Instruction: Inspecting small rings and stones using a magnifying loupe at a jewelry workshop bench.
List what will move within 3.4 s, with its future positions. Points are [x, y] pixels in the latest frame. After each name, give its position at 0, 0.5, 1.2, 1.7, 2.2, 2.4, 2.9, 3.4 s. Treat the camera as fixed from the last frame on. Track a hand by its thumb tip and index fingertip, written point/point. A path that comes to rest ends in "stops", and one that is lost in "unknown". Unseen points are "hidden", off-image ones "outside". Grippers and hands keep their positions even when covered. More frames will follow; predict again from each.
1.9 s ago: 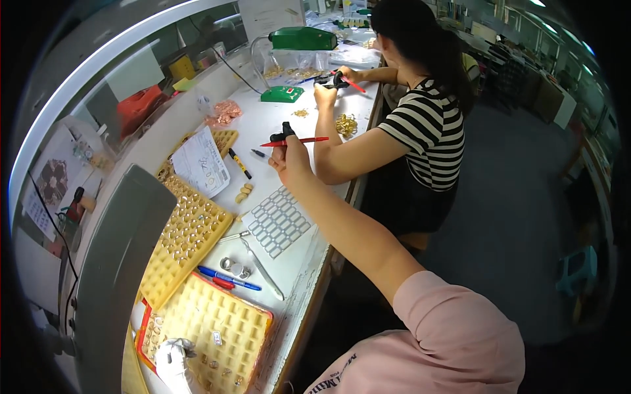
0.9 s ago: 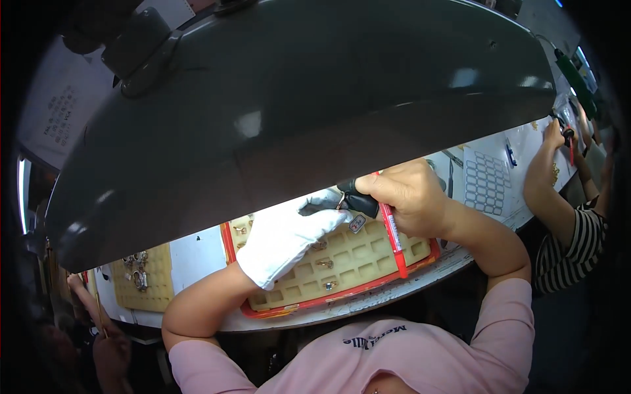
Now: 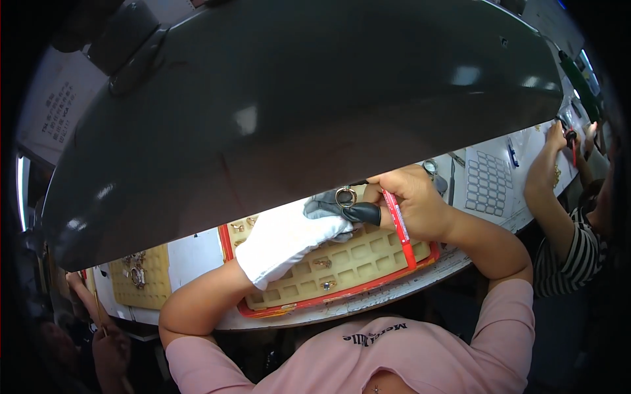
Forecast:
red marker pen: [398, 221] [399, 227] [344, 230] [337, 234] [338, 240] [343, 235] [382, 221] [392, 220]
left hand: [348, 221]/[340, 200] [330, 209]/[329, 209] [316, 205]/[314, 196] [250, 218]/[256, 204] [261, 214]/[252, 197] [256, 209]/[256, 194] [332, 219]/[325, 207] [351, 222]/[343, 210]
right hand: [371, 211]/[358, 185] [378, 220]/[352, 194] [343, 220]/[355, 213] [338, 228]/[347, 215] [339, 231]/[348, 219] [346, 225]/[355, 216] [365, 208]/[361, 198] [356, 214]/[356, 198]

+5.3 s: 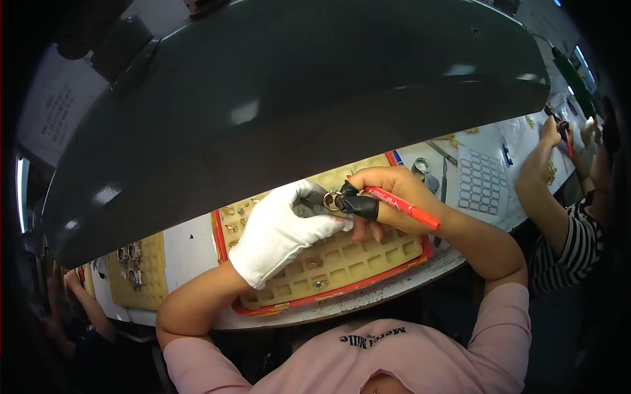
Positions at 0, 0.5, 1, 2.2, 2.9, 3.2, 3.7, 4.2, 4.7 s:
red marker pen: [396, 203] [334, 214] [350, 218] [384, 209] [384, 207] [381, 214] [378, 211] [402, 199] [404, 198]
gold ring with stone: [333, 201] [308, 198] [313, 195] [343, 196] [344, 195] [346, 209] [338, 201] stops
left hand: [340, 225]/[321, 200] [318, 214]/[312, 204] [320, 206]/[309, 194] [333, 210]/[345, 207] [336, 206]/[346, 202] [333, 201]/[340, 203] [338, 219]/[350, 195] stops
right hand: [356, 208]/[344, 211] [340, 212]/[342, 199] [352, 207]/[347, 196] [351, 217]/[344, 183] [357, 211]/[345, 181] [361, 216]/[354, 194] [369, 201]/[354, 186] [374, 189]/[359, 165] [380, 188]/[359, 162]

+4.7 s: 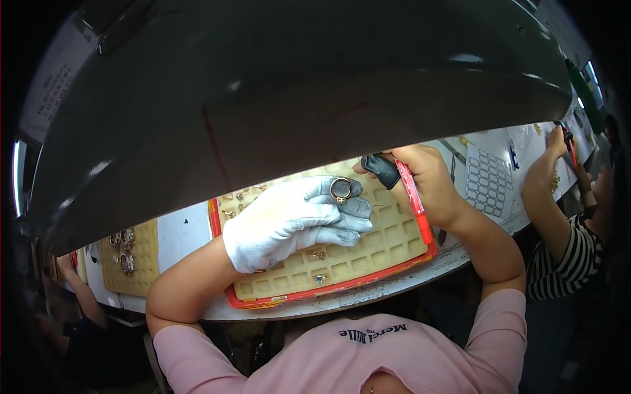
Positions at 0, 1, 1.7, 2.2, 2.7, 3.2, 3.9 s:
red marker pen: [412, 192] [402, 207] [404, 209] [395, 209] stops
left hand: [344, 207]/[357, 187] [331, 206]/[332, 195] [328, 201]/[330, 189] [329, 197]/[330, 191] [331, 206]/[331, 192] [327, 199]/[332, 191] [335, 202]/[335, 183]
right hand: [387, 180]/[369, 150] [370, 204]/[372, 187] [377, 201]/[375, 188] [363, 203]/[367, 184] [376, 209]/[365, 192] [378, 201]/[368, 182] [378, 206]/[370, 191]

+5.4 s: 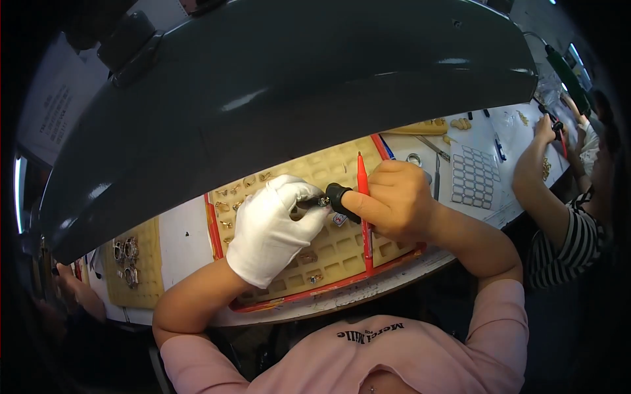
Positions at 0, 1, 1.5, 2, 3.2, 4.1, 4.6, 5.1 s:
red marker pen: [366, 214] [320, 195] [302, 188] [374, 191] [376, 210] [366, 207] [384, 204] [372, 215]
gold ring with stone: hidden hidden hidden [317, 159] [331, 198] stops
left hand: [324, 206]/[315, 197] [338, 295]/[354, 272] [357, 315]/[366, 289] [328, 203]/[332, 192] [337, 216]/[330, 204] [333, 208]/[327, 203] [329, 221]/[323, 205] [337, 211]/[329, 208]
right hand: [359, 204]/[349, 198] [343, 132]/[325, 124] [288, 169]/[275, 167] [344, 172]/[335, 158] [347, 200]/[335, 191] [354, 197]/[343, 195] [362, 206]/[324, 189] [355, 204]/[342, 191]

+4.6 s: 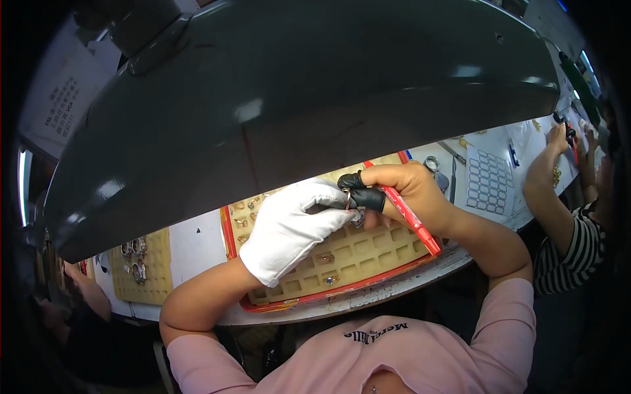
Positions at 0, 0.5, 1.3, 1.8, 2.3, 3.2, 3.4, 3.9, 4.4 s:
red marker pen: [402, 207] [390, 219] [414, 185] [387, 220] [402, 211] [401, 215] [393, 214] stops
left hand: [347, 223]/[341, 206] [357, 213]/[348, 209] [346, 211]/[335, 199] [360, 216]/[343, 215] [353, 219]/[346, 207] [347, 193]/[359, 198] [344, 194]/[354, 200] [348, 205]/[358, 204] [347, 205]/[361, 205]
right hand: [380, 208]/[344, 190] [373, 207]/[362, 193] [370, 186]/[356, 190] [373, 211]/[358, 203] [358, 205]/[341, 188] [368, 205]/[366, 186] [372, 206]/[363, 184] [362, 207]/[367, 179] [361, 209]/[368, 181]

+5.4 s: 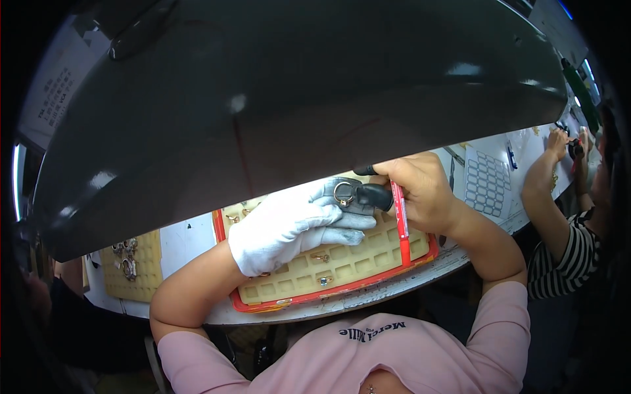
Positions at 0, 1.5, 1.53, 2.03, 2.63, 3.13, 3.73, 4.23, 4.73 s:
left hand: [348, 205]/[361, 187] [340, 205]/[337, 183] [339, 205]/[336, 183] [330, 208]/[332, 196] [333, 204]/[337, 192] stops
right hand: [370, 196]/[372, 173] [379, 203]/[368, 184] [379, 203]/[369, 185] [374, 205]/[373, 190] [378, 203]/[369, 192] [374, 202]/[369, 187] [372, 198]/[368, 185] [376, 200]/[369, 183] [370, 209]/[370, 190]

